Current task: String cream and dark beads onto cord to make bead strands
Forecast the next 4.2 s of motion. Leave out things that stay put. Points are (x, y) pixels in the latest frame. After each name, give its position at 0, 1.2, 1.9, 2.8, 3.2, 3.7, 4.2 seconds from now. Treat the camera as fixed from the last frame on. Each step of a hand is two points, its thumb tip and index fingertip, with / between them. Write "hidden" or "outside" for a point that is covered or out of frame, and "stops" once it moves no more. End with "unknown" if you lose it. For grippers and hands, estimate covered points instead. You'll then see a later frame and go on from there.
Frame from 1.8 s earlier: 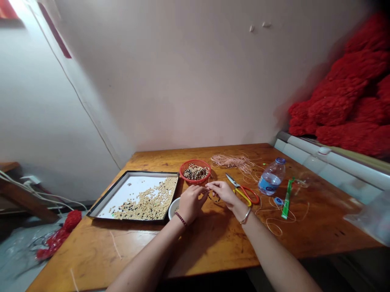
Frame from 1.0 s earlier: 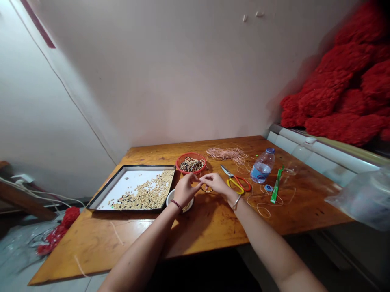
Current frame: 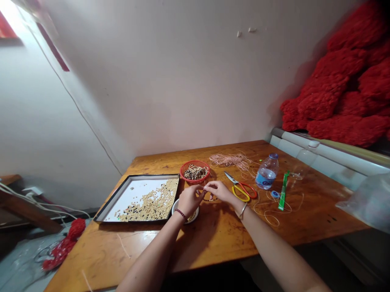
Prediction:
cream and dark bead strand: (210, 196) (212, 190) (212, 185) (214, 194) (210, 200) (208, 198) (205, 196)
left hand: (206, 191)/(205, 191) (201, 185)/(201, 186) (200, 184)/(200, 188) (204, 186)/(204, 187) (207, 188)/(206, 189) (204, 185)/(203, 187) (205, 185)/(201, 187)
right hand: (203, 188)/(204, 191) (210, 179)/(210, 183) (213, 176)/(214, 180) (207, 183)/(206, 184) (203, 192)/(204, 196) (203, 192)/(203, 193) (205, 186)/(203, 189)

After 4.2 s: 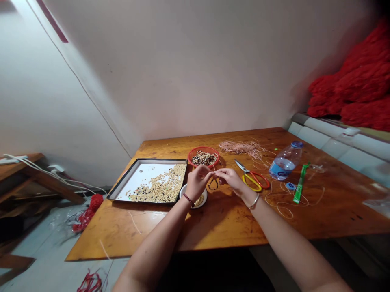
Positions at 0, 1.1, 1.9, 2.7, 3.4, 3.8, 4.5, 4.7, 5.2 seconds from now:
cream and dark bead strand: (213, 182) (214, 184) (215, 188) (216, 188) (213, 191) (215, 183) (216, 186) (216, 187) (215, 182)
left hand: (214, 172)/(210, 173) (218, 180)/(214, 177) (220, 186)/(216, 185) (220, 184)/(217, 184) (219, 182)/(216, 180) (219, 180)/(216, 181) (221, 181)/(216, 183) (220, 181)/(216, 184) (216, 174)/(215, 177)

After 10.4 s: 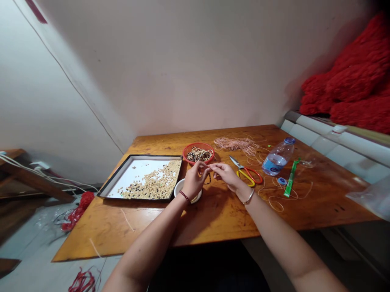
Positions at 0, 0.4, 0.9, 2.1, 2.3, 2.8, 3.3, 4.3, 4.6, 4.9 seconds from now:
cream and dark bead strand: (208, 176) (210, 176) (212, 177) (218, 174) (217, 174) (212, 176) (211, 175) (209, 175) stops
right hand: (210, 166)/(206, 167) (212, 163)/(209, 165) (217, 161)/(216, 168) (219, 159)/(219, 167) (218, 159)/(219, 167) (215, 161)/(216, 169) (215, 163)/(217, 170) (222, 157)/(221, 167) (216, 162)/(222, 174) (213, 165)/(215, 175)

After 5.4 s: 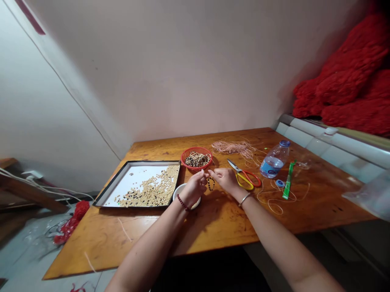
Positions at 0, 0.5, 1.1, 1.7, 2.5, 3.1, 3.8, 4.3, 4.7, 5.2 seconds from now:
left hand: (206, 171)/(207, 174) (206, 171)/(207, 173) (210, 174)/(211, 171) (208, 172)/(207, 170) (209, 174)/(205, 169) (210, 174)/(209, 174) (210, 175)/(210, 175) (208, 175)/(212, 176) (212, 176)/(209, 175) (213, 179)/(210, 181)
right hand: (210, 172)/(220, 181) (213, 169)/(223, 178) (215, 168)/(215, 172) (210, 171)/(208, 171) (209, 175)/(206, 173) (209, 175)/(207, 175) (209, 171)/(208, 176) (210, 170)/(208, 174) (209, 171)/(208, 177) (208, 173)/(208, 178)

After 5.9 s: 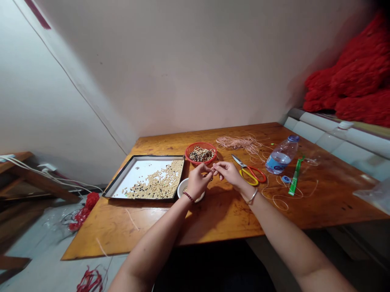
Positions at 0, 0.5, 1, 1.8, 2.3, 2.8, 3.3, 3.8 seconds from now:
cream and dark bead strand: (213, 175) (211, 176) (216, 178) (220, 175) (219, 176) (219, 175) (220, 173) (214, 172)
right hand: (213, 165)/(212, 170) (215, 164)/(213, 168) (214, 164)/(216, 171) (216, 162)/(216, 169) (218, 161)/(218, 168) (221, 158)/(221, 166) (220, 159)/(220, 168) (220, 162)/(220, 167)

